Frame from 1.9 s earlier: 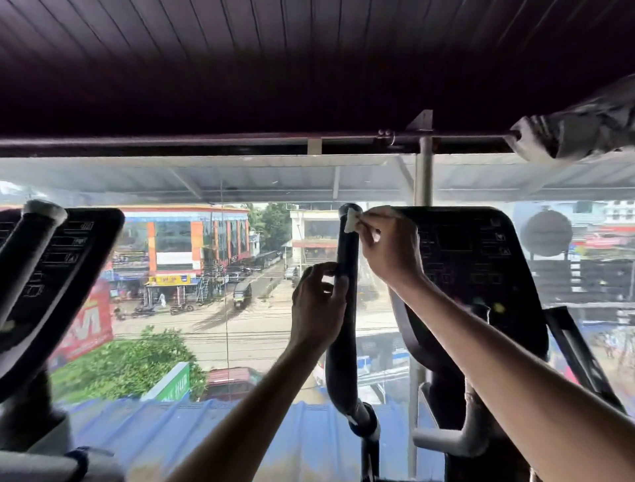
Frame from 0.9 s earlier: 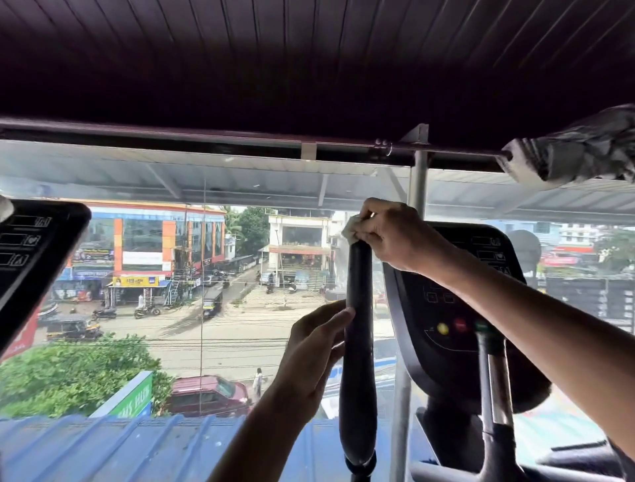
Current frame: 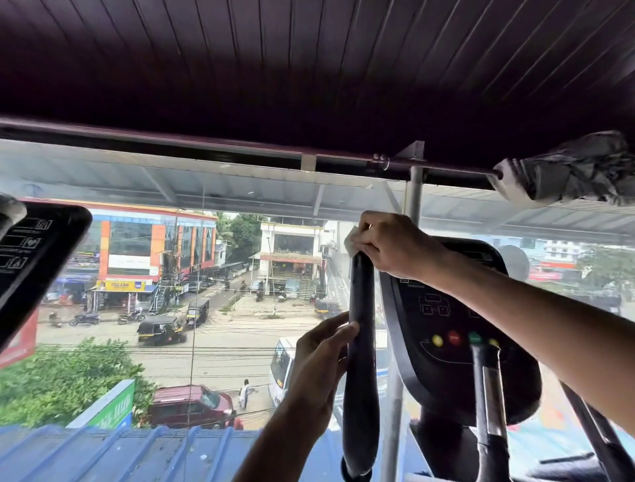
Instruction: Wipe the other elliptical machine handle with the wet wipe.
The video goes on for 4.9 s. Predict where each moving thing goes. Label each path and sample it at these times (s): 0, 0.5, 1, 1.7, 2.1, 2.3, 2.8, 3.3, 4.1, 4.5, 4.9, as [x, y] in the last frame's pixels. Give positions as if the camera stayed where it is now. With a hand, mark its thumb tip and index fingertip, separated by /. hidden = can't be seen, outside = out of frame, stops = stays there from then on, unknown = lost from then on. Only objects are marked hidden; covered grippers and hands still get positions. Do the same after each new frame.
white wet wipe: [352, 241] [353, 236] [349, 276] [356, 284] [360, 271] [352, 273] [361, 254] [354, 295] [354, 325] [353, 301] [359, 318]
left hand: [358, 328]/[365, 316] [357, 328]/[365, 315] [357, 325]/[364, 313] [349, 346]/[363, 334] [351, 348]/[366, 341] [349, 350]/[365, 343] [350, 352]/[367, 342] [350, 360]/[365, 347] [350, 376]/[365, 373] stops
right hand: [359, 252]/[355, 256] [366, 244]/[356, 247] [369, 272]/[355, 282] [372, 283]/[357, 289] [378, 272]/[361, 270] [370, 274]/[357, 279] [373, 253]/[367, 259] [361, 295]/[350, 299] [373, 322]/[358, 325] [368, 303]/[350, 304] [381, 316]/[357, 314]

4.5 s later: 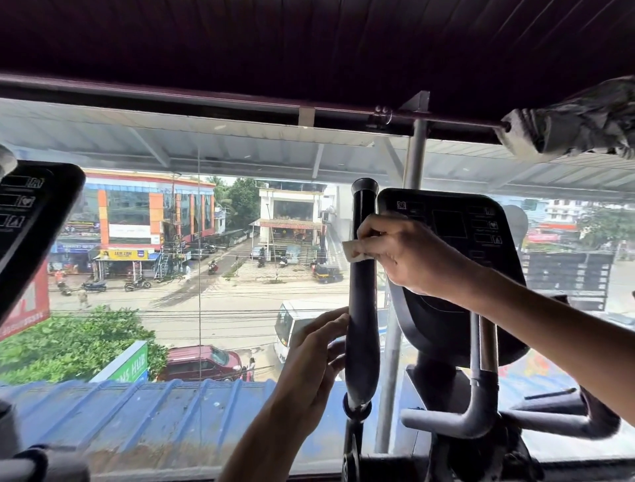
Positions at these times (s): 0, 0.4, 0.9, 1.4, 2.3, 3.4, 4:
white wet wipe: [355, 250] [361, 267] [357, 296] [351, 250] [354, 332] [350, 305] [345, 317]
left hand: [350, 321]/[366, 315] [351, 323]/[366, 315] [348, 328]/[368, 329] [348, 328]/[368, 332] [350, 341]/[363, 337] [348, 347]/[362, 334] [347, 350]/[359, 340]
right hand: [370, 253]/[353, 254] [383, 265]/[360, 263] [377, 290]/[352, 292] [368, 259]/[349, 254] [384, 325]/[354, 332] [368, 304]/[350, 311] [367, 317]/[353, 332]

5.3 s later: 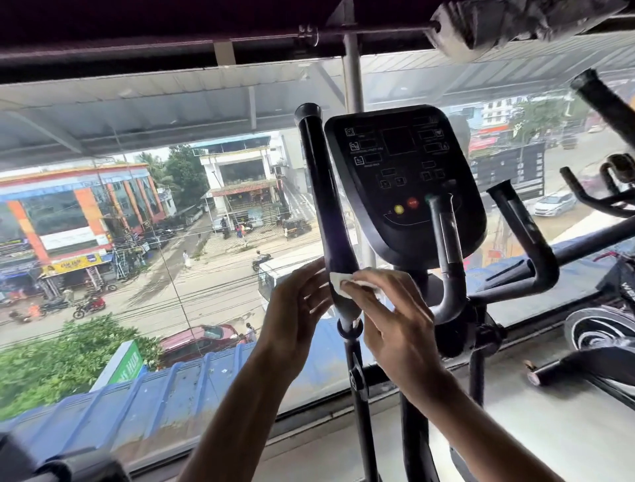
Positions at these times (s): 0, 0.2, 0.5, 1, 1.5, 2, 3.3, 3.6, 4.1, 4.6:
white wet wipe: [341, 284] [347, 310] [364, 340] [366, 353] [371, 364] [367, 356] [356, 317] stops
left hand: [317, 272]/[342, 265] [320, 274]/[342, 265] [313, 313]/[328, 306] [367, 346]/[365, 346] [366, 359]/[361, 362] [356, 362]/[360, 359] [344, 295]/[340, 283] [345, 300]/[341, 284] [343, 305]/[341, 283] [347, 308]/[347, 295]
right hand: [367, 302]/[351, 280] [372, 321]/[354, 303] [368, 339]/[368, 332] [376, 352]/[376, 342] [391, 367]/[396, 357] [362, 369]/[370, 359] [347, 330]/[349, 320] [349, 331]/[351, 321] [351, 335]/[356, 324] [359, 330]/[356, 325]

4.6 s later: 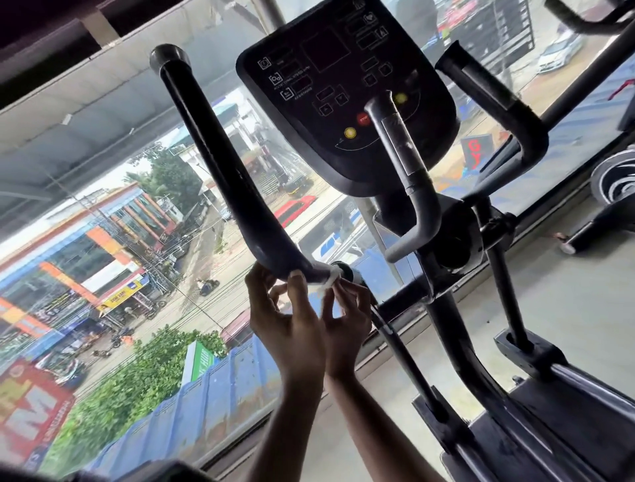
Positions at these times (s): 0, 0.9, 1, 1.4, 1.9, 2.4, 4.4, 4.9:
white wet wipe: [330, 276] [341, 267] [339, 267] [335, 267] [339, 269] [338, 265] [304, 266] [315, 257]
left hand: [290, 276]/[285, 262] [292, 279]/[288, 269] [291, 280]/[287, 269] [290, 281]/[288, 272] [294, 280]/[286, 266] [310, 266]/[284, 262] [281, 257]/[285, 283] [283, 257]/[288, 276]
right hand: [337, 284]/[333, 279] [347, 273]/[340, 257] [346, 276]/[337, 259] [350, 277]/[336, 262] [348, 276]/[337, 260] [349, 277]/[334, 256] [329, 281]/[319, 254] [330, 273]/[318, 251]

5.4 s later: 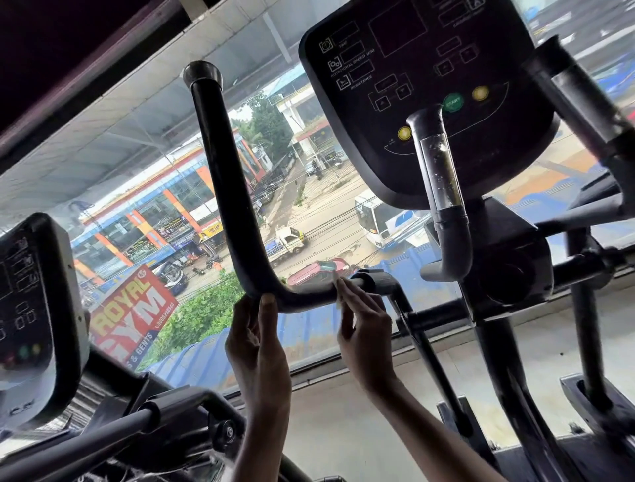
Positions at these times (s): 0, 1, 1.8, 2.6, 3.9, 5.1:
white wet wipe: [337, 279] [285, 284] [269, 272] [251, 234] [222, 89] [201, 94]
left hand: [267, 298]/[280, 300] [258, 304]/[250, 283] [245, 291]/[239, 264] [236, 265]/[230, 240] [208, 177]/[217, 165] [208, 180]/[208, 163]
right hand: [345, 301]/[341, 276] [295, 289]/[286, 283] [276, 279]/[273, 275] [247, 223]/[252, 223] [211, 79]/[221, 89] [203, 97]/[199, 90]

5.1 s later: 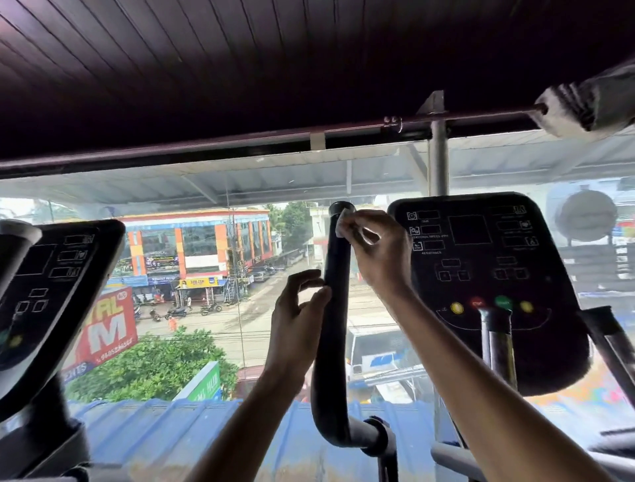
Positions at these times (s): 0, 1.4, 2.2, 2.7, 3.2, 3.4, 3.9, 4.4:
white wet wipe: [343, 223] [324, 242] [312, 352] [293, 460] outside [297, 470] [340, 434] [349, 426]
left hand: [329, 288]/[329, 273] [316, 365]/[330, 357] [300, 399]/[322, 383] [296, 456]/[295, 464] outside [293, 464]/[290, 475] [340, 434]/[343, 428] [349, 438]/[355, 426]
right hand: [344, 225]/[344, 220] [325, 255]/[325, 255] [316, 365]/[311, 366] [301, 458]/[303, 440] [338, 469]/[330, 477] [352, 457]/[357, 449] [336, 438]/[355, 427] [338, 441]/[362, 425]

